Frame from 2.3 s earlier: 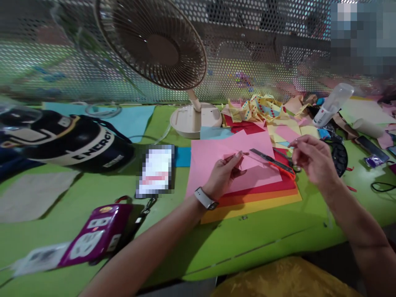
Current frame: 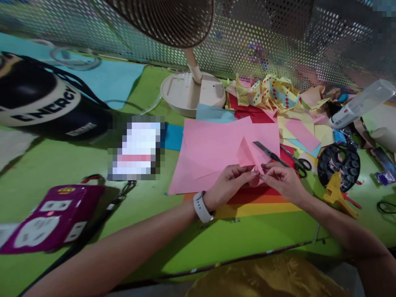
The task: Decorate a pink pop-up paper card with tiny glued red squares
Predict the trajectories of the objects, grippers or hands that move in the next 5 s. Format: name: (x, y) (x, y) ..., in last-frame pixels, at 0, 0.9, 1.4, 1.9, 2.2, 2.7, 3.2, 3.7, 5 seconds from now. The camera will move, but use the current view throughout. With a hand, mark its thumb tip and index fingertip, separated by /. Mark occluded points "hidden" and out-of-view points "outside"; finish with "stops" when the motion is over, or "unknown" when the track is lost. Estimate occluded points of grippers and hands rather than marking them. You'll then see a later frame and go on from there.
folded pink pop-up card: (251, 160) (250, 159) (249, 160) (249, 161) (248, 161) (244, 160) (245, 159) (245, 160) (257, 168)
left hand: (259, 173)/(258, 183) (260, 172)/(259, 179) (262, 175)/(260, 181) (263, 175)/(252, 188) (262, 171)/(259, 179) (259, 168)/(259, 171) (258, 167)/(257, 172) (259, 168)/(258, 173) (268, 183)/(261, 179)
right hand: (260, 177)/(261, 182) (263, 172)/(265, 178) (263, 174)/(265, 180) (262, 175)/(266, 183) (265, 172)/(266, 181) (261, 174)/(261, 180) (261, 174)/(261, 181) (258, 179)/(260, 183) (265, 173)/(273, 186)

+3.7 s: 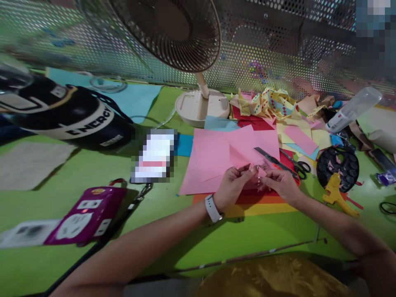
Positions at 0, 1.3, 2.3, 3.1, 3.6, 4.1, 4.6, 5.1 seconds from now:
folded pink pop-up card: (246, 163) (258, 169) (257, 170) (260, 172) (257, 163) (268, 170) (250, 162) (262, 172)
left hand: (259, 169)/(259, 174) (268, 182)/(262, 180) (268, 186)/(267, 191) (266, 187)/(264, 188) (260, 174)/(260, 167) (260, 181)/(257, 182) (261, 169)/(261, 175) (262, 174)/(254, 180)
right hand: (259, 179)/(262, 184) (265, 174)/(274, 187) (266, 177)/(273, 189) (267, 177)/(276, 189) (267, 175)/(269, 188) (277, 166)/(282, 177) (264, 176)/(260, 188) (267, 187)/(253, 187)

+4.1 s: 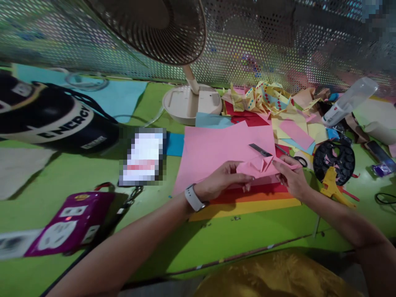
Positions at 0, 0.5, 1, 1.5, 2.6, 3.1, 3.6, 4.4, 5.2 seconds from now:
folded pink pop-up card: (263, 167) (244, 159) (258, 169) (257, 172) (255, 160) (255, 160) (256, 160) (248, 157) (249, 157)
left hand: (255, 179)/(253, 179) (256, 166)/(256, 172) (257, 171)/(250, 177) (260, 171)/(247, 180) (257, 172)/(256, 176) (261, 176)/(258, 180) (261, 177)/(258, 181) (253, 169)/(252, 169) (254, 170)/(254, 171)
right hand: (273, 162)/(278, 173) (260, 173)/(256, 185) (263, 184)/(249, 185) (261, 188)/(251, 190) (263, 178)/(265, 182) (261, 178)/(265, 184) (260, 178)/(265, 184) (267, 171)/(269, 163) (260, 173)/(262, 179)

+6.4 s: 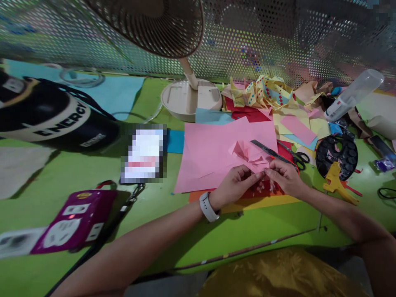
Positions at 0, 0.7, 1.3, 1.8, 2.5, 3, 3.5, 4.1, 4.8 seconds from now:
folded pink pop-up card: (251, 157) (251, 158) (253, 151) (269, 172) (264, 159) (266, 155) (251, 146) (243, 134) (237, 140)
left hand: (265, 174)/(261, 181) (266, 176)/(263, 185) (255, 161)/(258, 171) (249, 162)/(257, 156) (240, 164)/(249, 160) (242, 161)/(241, 145) (232, 150)/(230, 144) (225, 141)/(225, 141) (222, 141)/(230, 146)
right hand: (264, 170)/(269, 177) (264, 172)/(270, 178) (263, 169)/(266, 174) (310, 136)/(304, 144) (280, 165)/(278, 162) (287, 164)/(282, 153) (273, 154)/(266, 141) (263, 141)/(258, 133) (247, 203)/(244, 194)

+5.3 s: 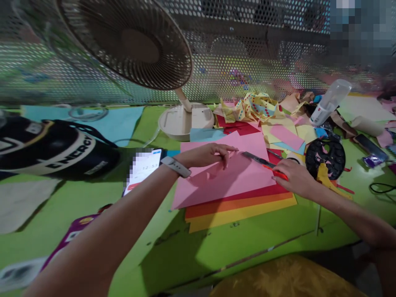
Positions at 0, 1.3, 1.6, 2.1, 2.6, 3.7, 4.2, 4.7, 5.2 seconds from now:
orange utility knife: (266, 165) (266, 172) (265, 172) (264, 172) (262, 172) stops
red paper strip: (236, 127) (236, 127) (236, 127) (237, 125) (236, 126) (234, 125) (232, 114) (235, 127) (233, 126)
large pink paper sheets: (226, 177) (230, 185) (231, 180) stops
left hand: (226, 159)/(225, 170) (233, 146)/(236, 144) (223, 138)/(227, 137) (246, 139)/(245, 139) (249, 132)/(248, 134) (234, 105)/(232, 108) (229, 86)/(226, 91) (240, 105)/(241, 112) (233, 115)/(237, 113)
right hand: (273, 176)/(273, 172) (280, 182)/(275, 176) (279, 182)/(274, 176) (279, 183)/(274, 177) (277, 185)/(273, 179) (277, 185)/(274, 179) (278, 180)/(274, 175) stops

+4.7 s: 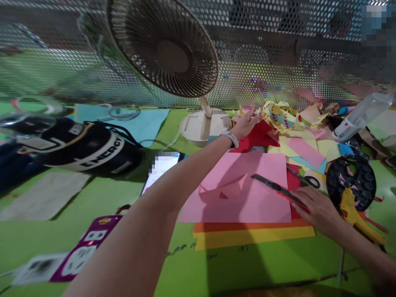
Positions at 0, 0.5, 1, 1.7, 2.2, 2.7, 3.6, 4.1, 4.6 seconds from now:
orange utility knife: (279, 191) (280, 191) (274, 168) stops
red paper strip: (252, 136) (251, 136) (222, 89) (224, 156) (219, 155) (223, 163) (263, 197) stops
large pink paper sheets: (246, 193) (246, 193) (246, 193) (242, 195) (243, 185) (250, 172) (239, 162) stops
left hand: (259, 115)/(259, 121) (252, 124)/(256, 123) (220, 87)/(211, 80) (216, 157)/(214, 149) (211, 157)/(208, 150) (218, 155)/(216, 143) (259, 212)/(261, 202) (261, 213)/(261, 208) (260, 205)/(257, 206)
right hand: (294, 201)/(290, 193) (295, 201)/(291, 193) (274, 244)/(262, 216) (263, 222)/(258, 196) (263, 205)/(257, 181) (263, 185)/(256, 167) (284, 203)/(278, 201) (284, 203)/(278, 202) (280, 199)/(282, 201)

